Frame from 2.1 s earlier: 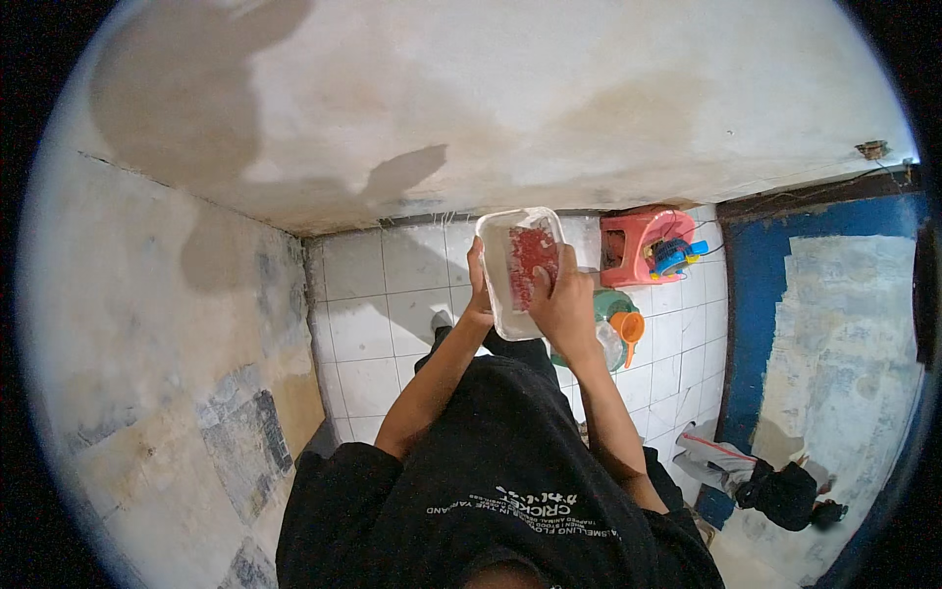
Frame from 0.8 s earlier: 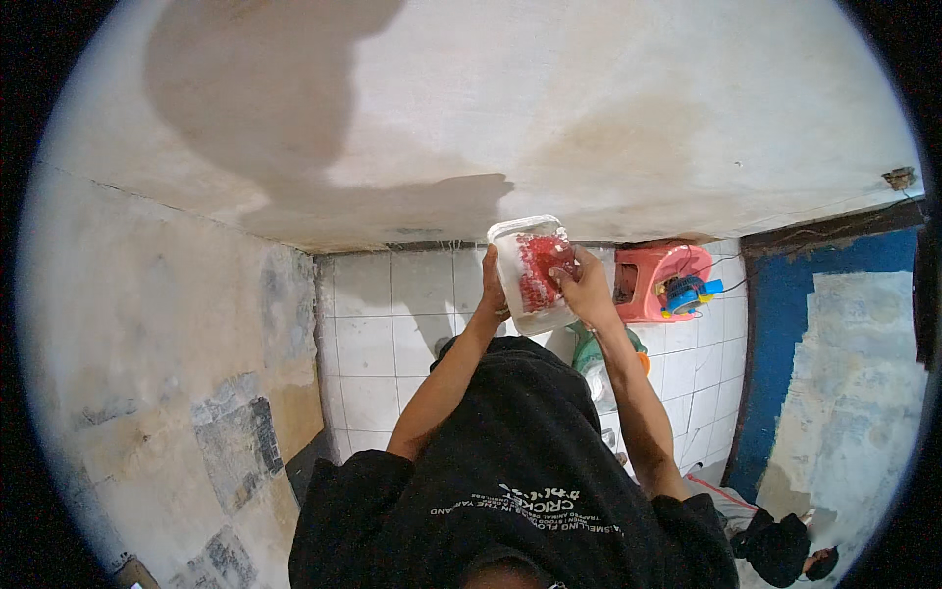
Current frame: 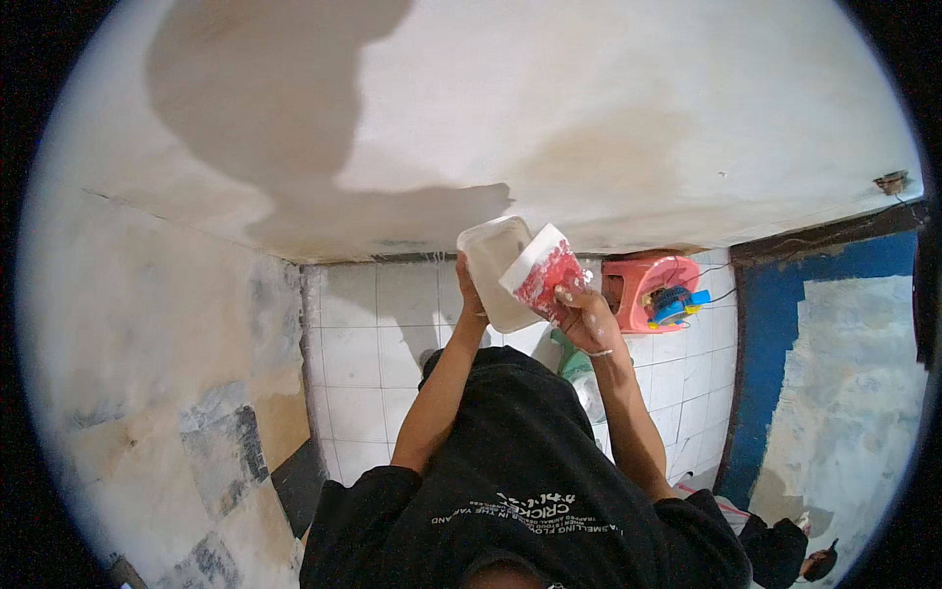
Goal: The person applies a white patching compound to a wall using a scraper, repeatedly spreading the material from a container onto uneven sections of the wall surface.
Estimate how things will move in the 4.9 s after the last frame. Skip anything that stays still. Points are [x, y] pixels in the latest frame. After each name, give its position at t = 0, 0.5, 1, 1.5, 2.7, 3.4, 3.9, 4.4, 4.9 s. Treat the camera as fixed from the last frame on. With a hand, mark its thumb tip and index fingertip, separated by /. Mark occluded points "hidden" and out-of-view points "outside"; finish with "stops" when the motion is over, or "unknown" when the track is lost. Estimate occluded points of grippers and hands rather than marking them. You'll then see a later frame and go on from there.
white plastic container: [500, 272] [479, 298] [444, 318] [404, 332] [373, 291] [343, 306] [321, 305] [328, 304] [350, 288]
red scraper: [546, 274] [587, 184] [601, 229] [563, 214] [499, 199] [546, 193] [517, 257] [520, 217] [568, 217]
left hand: [456, 251]/[492, 235] [428, 284]/[460, 266] [392, 316]/[420, 284] [351, 332]/[385, 292] [329, 264]/[385, 246] [301, 283]/[353, 264] [281, 277]/[335, 263] [292, 268]/[348, 266] [318, 253]/[372, 251]
right hand: [560, 287]/[553, 271] [597, 183]/[585, 170] [610, 219]/[599, 230] [563, 210]/[559, 205] [484, 217]/[484, 212] [561, 184]/[554, 181] [522, 255]/[519, 253] [526, 214]/[524, 211] [574, 232]/[572, 221]

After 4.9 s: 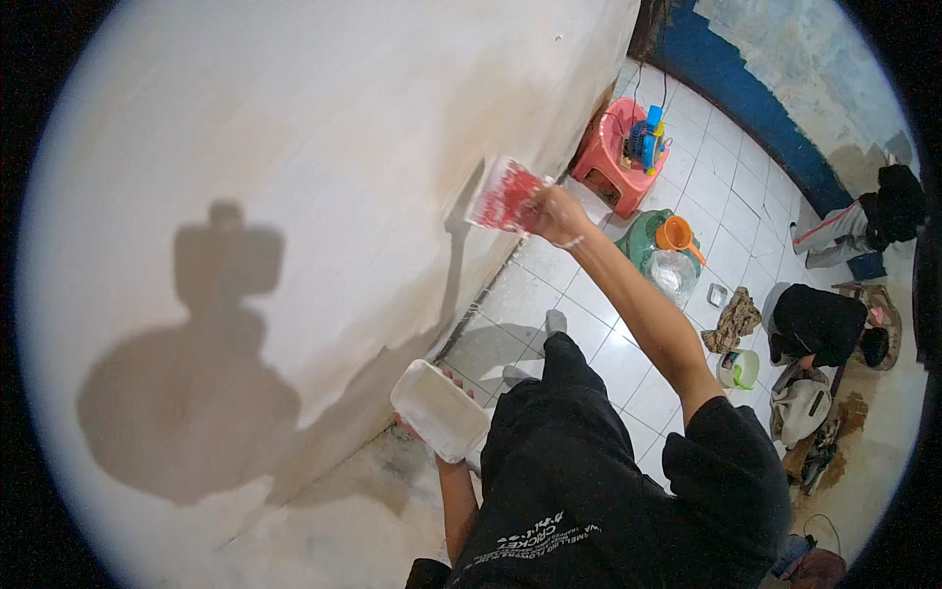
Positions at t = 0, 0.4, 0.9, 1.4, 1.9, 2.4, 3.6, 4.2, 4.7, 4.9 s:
white plastic container: [440, 411] [452, 391] [472, 363] [476, 372] [474, 378] [466, 379] [552, 281] [582, 261] [569, 226] [547, 245]
red scraper: [508, 197] [533, 193] [482, 200] [503, 217] [469, 258] [460, 250] [554, 283] [588, 254] [593, 199] [589, 168]
left hand: [395, 416]/[424, 374] [404, 396]/[435, 351] [421, 366]/[451, 319] [429, 375]/[453, 330] [430, 382]/[456, 339] [418, 389]/[436, 339] [491, 287]/[522, 248] [528, 256]/[563, 228] [518, 229]/[534, 200] [503, 256]/[514, 229]
right hand: [524, 201]/[514, 196] [532, 190]/[528, 188] [477, 214]/[474, 211] [503, 218]/[499, 218] [471, 261]/[466, 262] [452, 254]/[451, 252] [558, 274]/[559, 260] [593, 240]/[588, 233] [610, 188]/[600, 187] [604, 160]/[594, 158]

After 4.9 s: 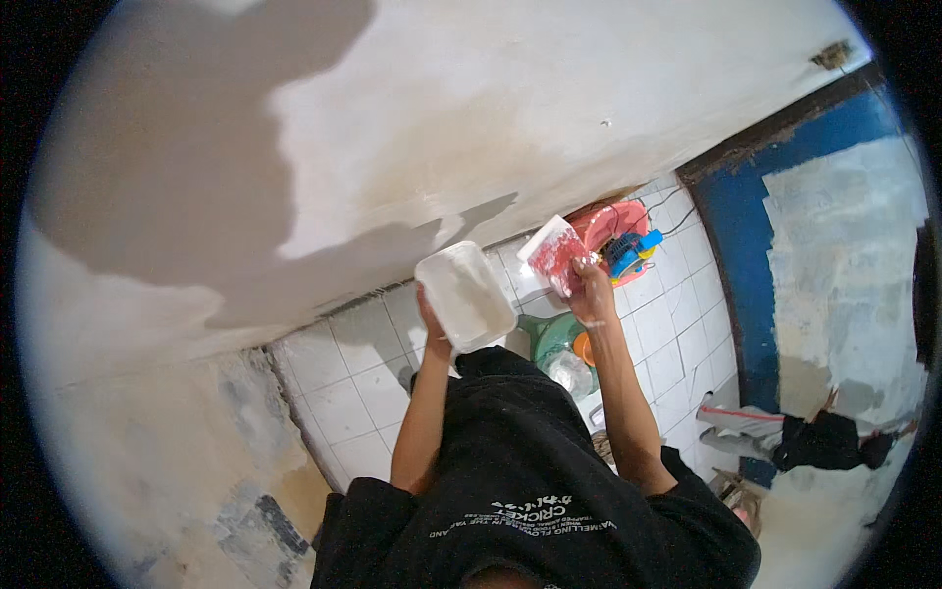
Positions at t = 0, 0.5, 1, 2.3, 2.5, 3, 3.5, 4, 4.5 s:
white plastic container: [467, 297] [419, 348] [404, 360] [396, 334] [402, 326] [400, 326] [396, 334] [397, 347] [389, 370]
red scraper: [556, 255] [539, 190] [554, 219] [465, 235] [475, 253] [495, 226] [526, 235] [458, 243] [461, 236]
left hand: [419, 281]/[448, 261] [364, 359]/[392, 314] [350, 371]/[381, 320] [347, 298]/[405, 280] [350, 288]/[408, 269] [355, 290]/[404, 274] [351, 298]/[405, 281] [352, 316]/[403, 295] [344, 347]/[397, 325]
right hand: [576, 258]/[569, 249] [540, 195]/[533, 194] [563, 203]/[548, 199] [457, 246]/[468, 236] [474, 256]/[470, 255] [482, 231]/[484, 227] [517, 237]/[513, 238] [460, 255]/[459, 247] [449, 242]/[447, 243]

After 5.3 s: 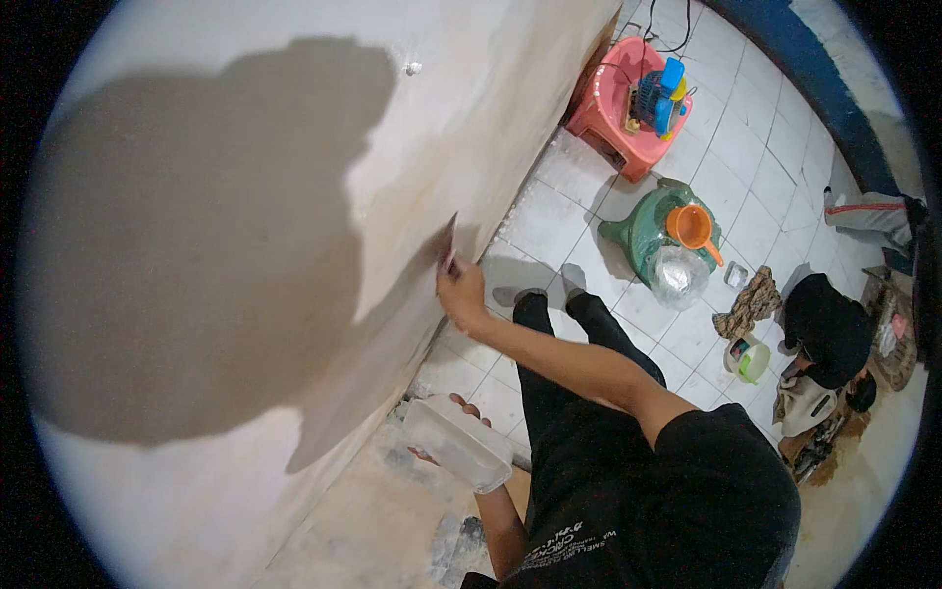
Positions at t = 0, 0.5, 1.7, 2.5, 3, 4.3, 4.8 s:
white plastic container: [456, 445] [450, 444] [459, 443] [464, 431] [464, 424] [457, 422] [453, 413]
red scraper: [449, 249] [443, 224] [535, 159] [536, 182] [497, 185] [551, 158] [520, 194]
left hand: [412, 450]/[438, 400] [406, 455]/[434, 400] [413, 450]/[451, 397] [414, 431]/[454, 383] [414, 420]/[456, 375] [409, 422]/[453, 382] [404, 402]/[443, 363]
right hand: [445, 265]/[444, 267] [428, 250]/[424, 250] [535, 164]/[533, 161] [537, 172]/[529, 191] [495, 195]/[494, 197] [535, 166]/[529, 167] [529, 195]/[524, 196]

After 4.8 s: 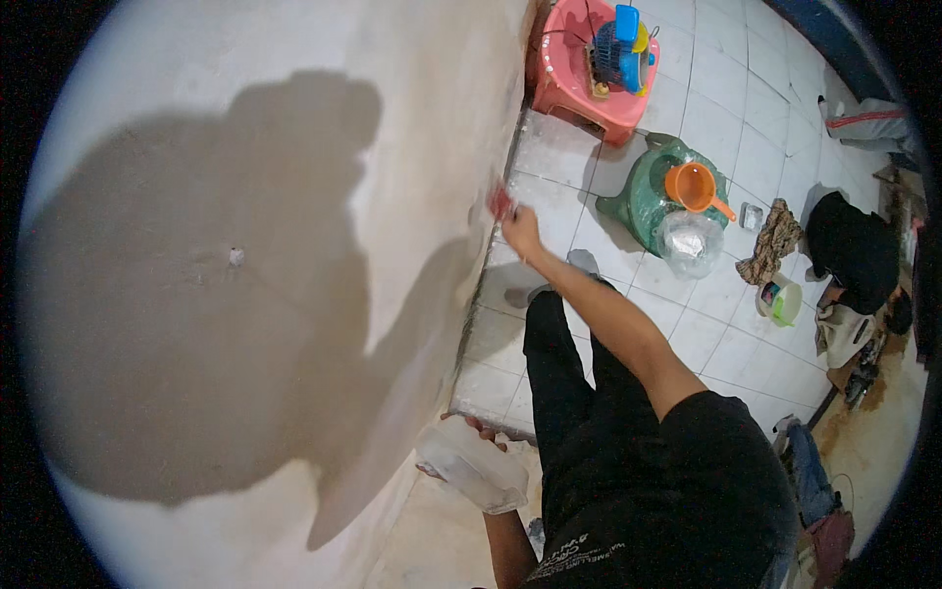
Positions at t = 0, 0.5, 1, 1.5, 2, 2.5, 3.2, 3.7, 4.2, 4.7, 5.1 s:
white plastic container: [471, 464] [465, 459] [463, 463] [456, 463] stops
red scraper: [500, 202] [488, 201] [510, 199] [496, 240] [469, 268] [484, 218] [451, 307] [450, 302] [457, 291] [455, 284] [467, 274]
left hand: [421, 461]/[451, 417] [426, 447]/[439, 414] [418, 455]/[437, 416] [408, 458]/[431, 416] [405, 452]/[430, 411] [404, 450]/[430, 412] [404, 456]/[429, 415] [406, 452]/[435, 412] [407, 455]/[435, 414] [399, 448]/[429, 408] [401, 457]/[427, 415]
right hand: [510, 201]/[506, 203] [488, 217]/[485, 190] [504, 209]/[500, 203] [502, 247]/[498, 234] [476, 277]/[472, 256] [487, 230]/[482, 222] [459, 318]/[453, 298] [457, 317]/[451, 302] [456, 308]/[456, 308] [455, 301]/[451, 290] [469, 287]/[469, 286]

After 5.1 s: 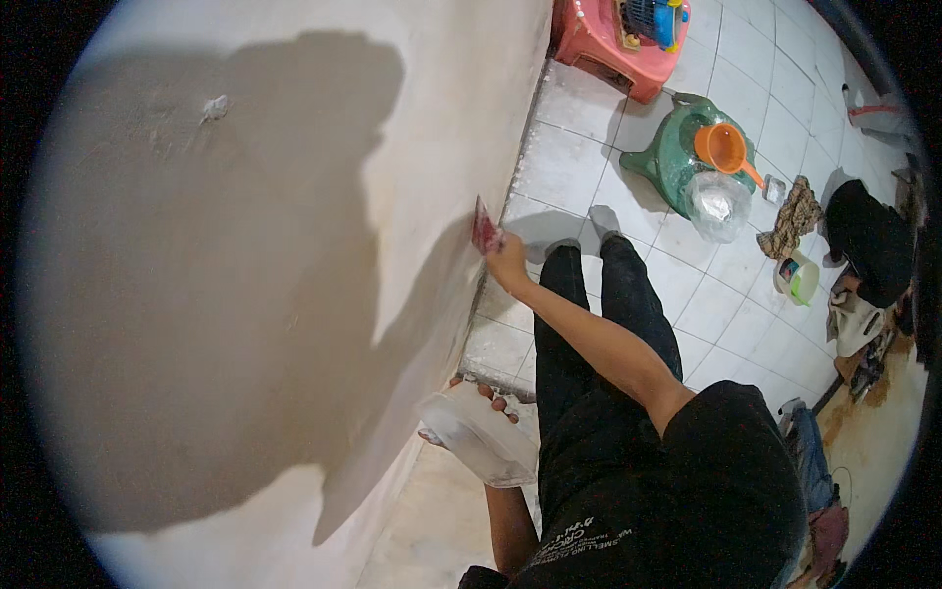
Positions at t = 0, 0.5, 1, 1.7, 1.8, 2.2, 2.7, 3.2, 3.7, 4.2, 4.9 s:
white plastic container: [477, 434] [486, 438] [503, 447] [512, 465] [501, 471] [479, 485] [488, 466] [523, 440] [535, 457] [530, 452] [544, 420]
red scraper: [484, 230] [482, 238] [483, 227] [448, 270] [447, 306] [475, 221] [520, 338] [549, 577] [529, 504] [527, 478] [540, 428]
left hand: [421, 433]/[449, 384] [429, 440]/[458, 389] [450, 451]/[475, 399] [467, 463]/[485, 424] [458, 468]/[476, 431] [439, 487]/[457, 453] [441, 469]/[470, 430] [457, 451]/[481, 399] [457, 452]/[498, 426] [455, 446]/[495, 416] [469, 423]/[520, 381]
right hand: [488, 243]/[487, 243] [485, 250]/[482, 249] [487, 237]/[482, 235] [451, 289]/[447, 270] [454, 325]/[446, 304] [477, 245]/[476, 222] [540, 338]/[540, 331] [574, 581]/outside [534, 507]/[514, 500] [531, 479]/[512, 465] [545, 420]/[533, 406]

